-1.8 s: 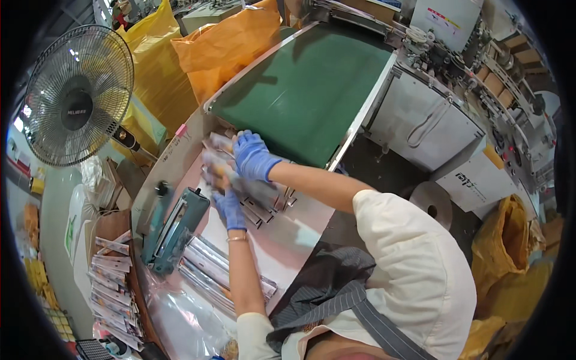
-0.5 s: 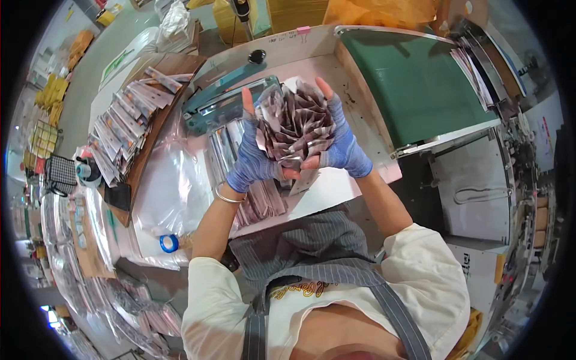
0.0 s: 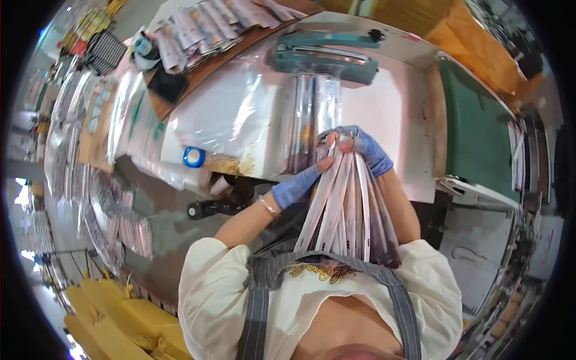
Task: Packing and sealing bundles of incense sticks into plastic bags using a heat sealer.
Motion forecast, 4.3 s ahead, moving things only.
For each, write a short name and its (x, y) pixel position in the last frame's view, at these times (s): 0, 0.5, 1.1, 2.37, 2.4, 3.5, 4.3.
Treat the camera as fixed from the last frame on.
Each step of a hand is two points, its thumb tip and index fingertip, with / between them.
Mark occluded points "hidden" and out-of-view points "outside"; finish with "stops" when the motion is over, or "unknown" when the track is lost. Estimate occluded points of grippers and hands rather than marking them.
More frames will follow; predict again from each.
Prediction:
bundle of incense packets: (345, 202) (316, 206) (307, 205) (325, 207) (325, 207) (397, 140) (362, 120)
small clear plastic bag: (229, 112) (224, 111) (236, 119) (248, 122) (249, 123) (395, 127) (360, 113)
teal heat sealer: (326, 58) (326, 58) (326, 58) (326, 58) (326, 58) (326, 58) (312, 48)
left hand: (330, 159)/(335, 156) (224, 116)/(222, 111) (232, 133)/(231, 133) (256, 153)/(245, 130) (258, 156)/(249, 131) (362, 59)/(365, 54) (356, 80)/(355, 79)
right hand: (348, 145)/(330, 139) (300, 144)/(297, 147) (281, 143)/(280, 148) (326, 145)/(319, 153) (319, 145)/(312, 153) (450, 131)/(452, 129) (353, 9)/(353, 9)

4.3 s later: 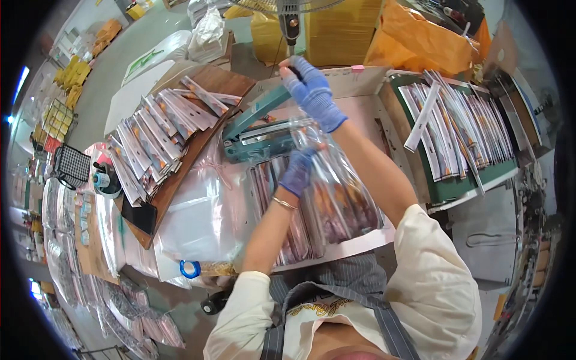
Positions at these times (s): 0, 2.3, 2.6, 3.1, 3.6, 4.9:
bundle of incense packets: (335, 189) (280, 202) (280, 202) (280, 202) (280, 202) (212, 346)
sealed bag of incense packets: (286, 214) (286, 214) (286, 214) (286, 214) (286, 214) outside
small clear plastic bag: (331, 180) (279, 195) (279, 195) (279, 195) (279, 195) (205, 341)
teal heat sealer: (263, 128) (281, 123) stops
large green-printed plastic bag: (121, 238) (190, 322) (210, 343) (220, 319) (247, 332) outside
left hand: (317, 146)/(316, 144) (229, 335)/(221, 336) outside (179, 303)/(178, 296) (228, 352)/(218, 330) outside/(166, 354)
right hand: (290, 72)/(290, 70) (240, 330)/(233, 318) (224, 279)/(222, 271) (271, 294)/(270, 292) (311, 168)/(331, 155) (235, 345)/(210, 333)

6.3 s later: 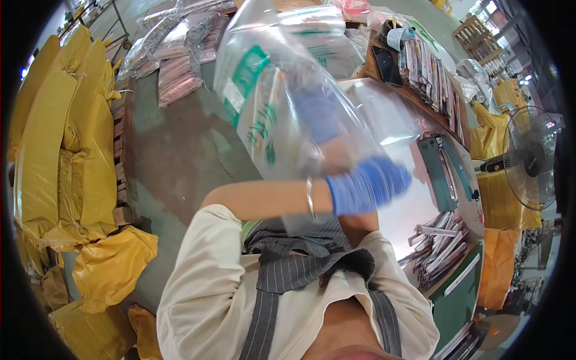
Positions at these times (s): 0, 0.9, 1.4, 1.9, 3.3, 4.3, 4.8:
bundle of incense packets: (275, 103) (408, 188) (405, 185) hidden hidden hidden hidden
sealed bag of incense packets: (284, 121) (405, 206) (398, 201) hidden hidden hidden hidden
large green-printed plastic bag: (288, 117) (410, 223) (395, 219) (253, 145) hidden hidden hidden
bundle of incense packets: (436, 247) (436, 247) (436, 247) (436, 247) (430, 214) (391, 196) (413, 189)
left hand: (397, 184)/(396, 181) (335, 282)/(325, 271) (326, 297)/(330, 290) (286, 210)/(285, 199) (387, 228)/(403, 221) (408, 205)/(420, 171) (396, 194)/(415, 180)
right hand: (303, 127)/(302, 120) (360, 221)/(361, 212) (337, 266)/(340, 257) (274, 136)/(275, 125) (418, 242)/(432, 232) (426, 202)/(419, 199) (468, 344)/(470, 351)

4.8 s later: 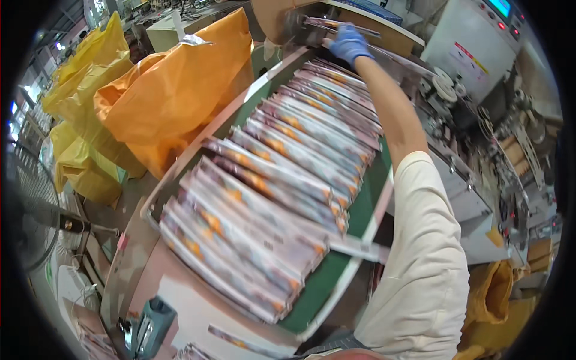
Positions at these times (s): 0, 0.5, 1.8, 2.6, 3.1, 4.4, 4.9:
bundle of incense packets: (191, 353) hidden outside outside outside outside outside
right hand: (327, 41)/(337, 24) (330, 57)/(343, 31) outside outside outside outside outside

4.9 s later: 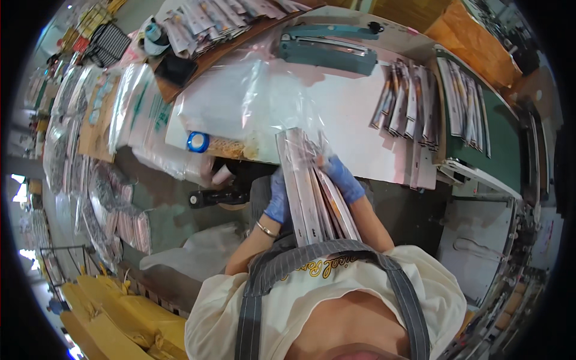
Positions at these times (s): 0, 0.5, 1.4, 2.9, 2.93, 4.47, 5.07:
bundle of incense packets: (311, 189) (324, 188) (344, 87) (315, 96) stops
small clear plastic bag: (295, 130) (326, 167) (341, 71) (316, 91) stops
bundle of incense packets: (407, 103) (407, 103) (407, 103) (385, 92) (383, 91) (387, 105) (356, 173)
left hand: (280, 169)/(286, 162) (301, 225)/(305, 209) (344, 110)/(337, 73) (389, 89)/(366, 76) (398, 91)/(371, 75) (366, 99)/(383, 90) (350, 133)/(357, 132)
right hand: (314, 155)/(310, 137) (360, 214)/(355, 205) (345, 46)/(349, 42) (406, 85)/(419, 94) (413, 86)/(422, 95) (387, 155)/(424, 93) (367, 123)/(350, 104)

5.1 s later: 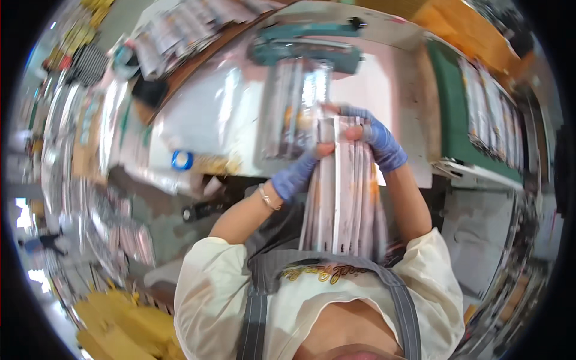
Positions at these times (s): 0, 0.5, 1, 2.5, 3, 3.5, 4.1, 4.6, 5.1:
teal heat sealer: (304, 48) (304, 48) (304, 48) (304, 48) (304, 48) (304, 48) (304, 48) (290, 34) (313, 46)
bundle of incense packets: (345, 184) (306, 206) (303, 198) (306, 210) (336, 187) (368, 107) (369, 121) (346, 117) (299, 103)
small clear plastic bag: (209, 108) (201, 115) (220, 121) (228, 117) (338, 163) (367, 117) (372, 109) (343, 107) (299, 97)
left hand: (333, 148)/(343, 141) (214, 109)/(208, 106) (264, 141)/(261, 136) (260, 188)/(269, 159) (322, 169)/(339, 175) (319, 103)/(328, 96) (382, 129)/(373, 85) (339, 68)/(335, 66) (252, 107)/(253, 103)
right hand: (351, 136)/(332, 113) (292, 147)/(284, 150) (279, 152)/(277, 152) (266, 150)/(264, 136) (359, 167)/(347, 161) (401, 148)/(401, 141) (403, 100)/(410, 91) outside (361, 33)/(358, 30)

